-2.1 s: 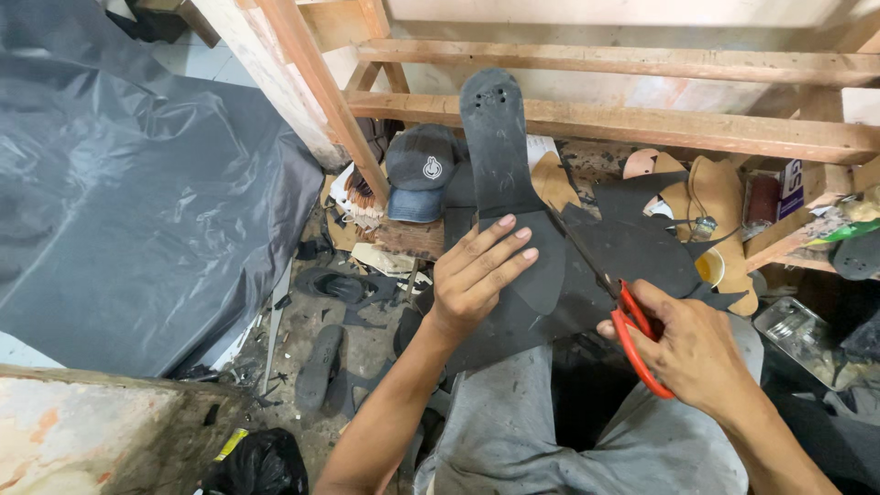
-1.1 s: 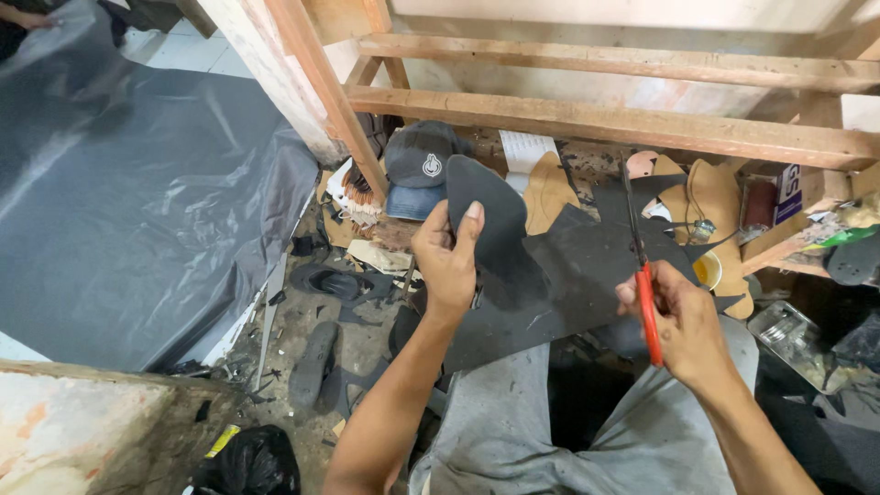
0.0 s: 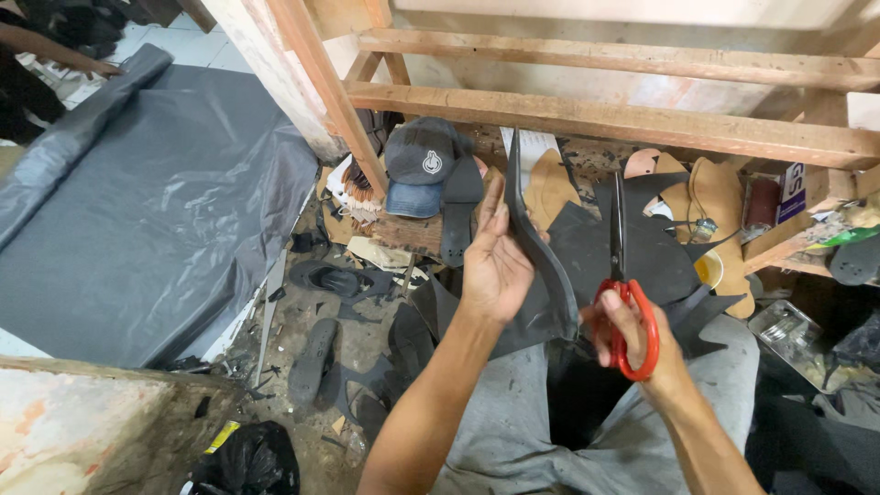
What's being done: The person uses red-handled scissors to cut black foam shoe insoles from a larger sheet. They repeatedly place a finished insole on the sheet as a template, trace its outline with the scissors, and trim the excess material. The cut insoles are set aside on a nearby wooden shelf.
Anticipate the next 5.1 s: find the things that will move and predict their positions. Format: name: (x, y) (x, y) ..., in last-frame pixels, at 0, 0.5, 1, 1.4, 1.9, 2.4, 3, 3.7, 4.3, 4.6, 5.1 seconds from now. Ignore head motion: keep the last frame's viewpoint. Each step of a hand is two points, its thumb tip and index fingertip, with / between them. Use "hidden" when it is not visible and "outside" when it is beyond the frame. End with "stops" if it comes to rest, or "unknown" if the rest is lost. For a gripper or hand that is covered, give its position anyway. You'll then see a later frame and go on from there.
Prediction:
red-handled scissors: (620, 282) (644, 280) (667, 224) (668, 191) (754, 92) (758, 99) stops
black pointed shoe sole: (533, 245) (547, 258) (575, 325) (569, 322) (544, 281) (577, 261) (520, 234) (391, 363) hidden hidden hidden
large black foam sheet: (577, 268) (577, 268) (577, 268) (577, 268) (577, 268) (577, 268) (577, 268) (577, 268) (577, 268) (560, 296) (560, 206)
left hand: (505, 213)/(508, 178) (531, 226)/(540, 234) (569, 283)/(564, 295) (576, 311)/(583, 297) (545, 281)/(550, 270) (570, 276)/(573, 285) (498, 256)/(500, 252) (398, 365)/(401, 372) (456, 287)/(446, 266) (503, 255)/(484, 229) (432, 257)/(433, 240)
right hand: (599, 300)/(589, 317) (586, 306)/(606, 299) (602, 254)/(635, 238) (625, 217)/(654, 214) (736, 108)/(785, 103) (571, 181)/(566, 182) (550, 150)/(541, 146) (628, 151)/(618, 150) (750, 96)/(754, 80) (596, 215)/(594, 173) (621, 307)/(635, 211)

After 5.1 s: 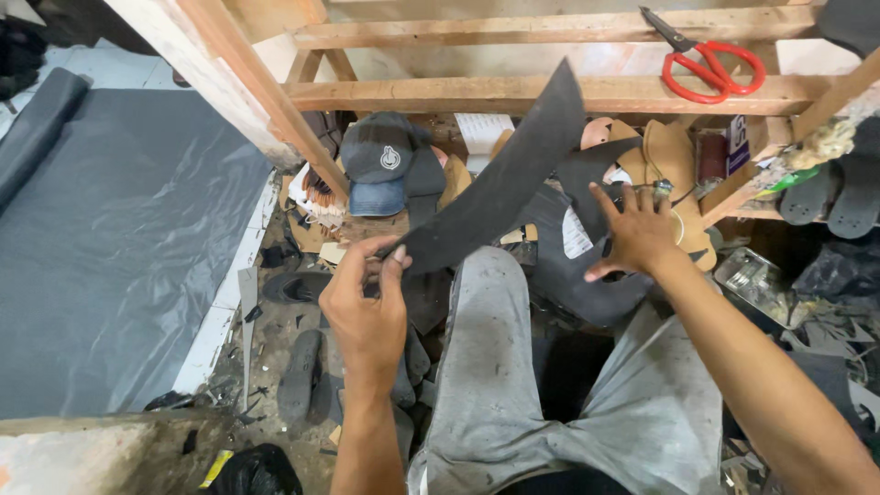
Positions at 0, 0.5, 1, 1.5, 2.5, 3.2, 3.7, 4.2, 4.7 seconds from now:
large black foam sheet: (502, 186) (450, 221) (465, 190) (518, 236) (550, 217) (480, 242) (508, 256) (602, 246) (614, 288)
jagged black foam offcut: (577, 227) (574, 216) (583, 198) (680, 229) hidden hidden hidden hidden hidden
white glue cup with brush: (674, 227) (674, 227) (674, 227) (674, 227) (674, 227) (611, 168) (561, 162) stops
left hand: (397, 254)/(394, 237) (425, 249)/(415, 239) (440, 227)/(432, 217) (426, 253)/(424, 245) (451, 235)/(457, 193) (425, 272)/(434, 243) (445, 275)/(451, 240) (519, 263)/(511, 227) (462, 245)/(457, 244)
right hand: (594, 276)/(595, 181) (613, 234)/(595, 195) (613, 218)/(596, 174) (670, 226)/(658, 180) (718, 355)/(763, 320) (585, 192)/(661, 119) (559, 180)/(583, 135) (665, 223)/(665, 196) (568, 250)/(575, 211)

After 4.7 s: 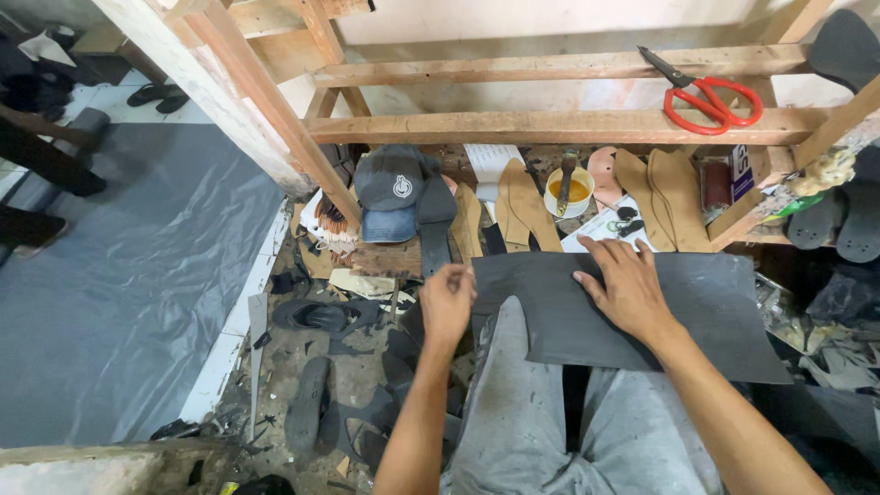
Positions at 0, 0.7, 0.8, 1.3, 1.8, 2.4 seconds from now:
black pointed shoe sole: (436, 220) (434, 223) (432, 224) (432, 221) (436, 224) (369, 411)
left hand: (472, 271)/(468, 270) (449, 251)/(410, 230) (453, 251)/(409, 230) (446, 237)/(395, 222) (453, 247)/(412, 220) (400, 404)/(360, 408)

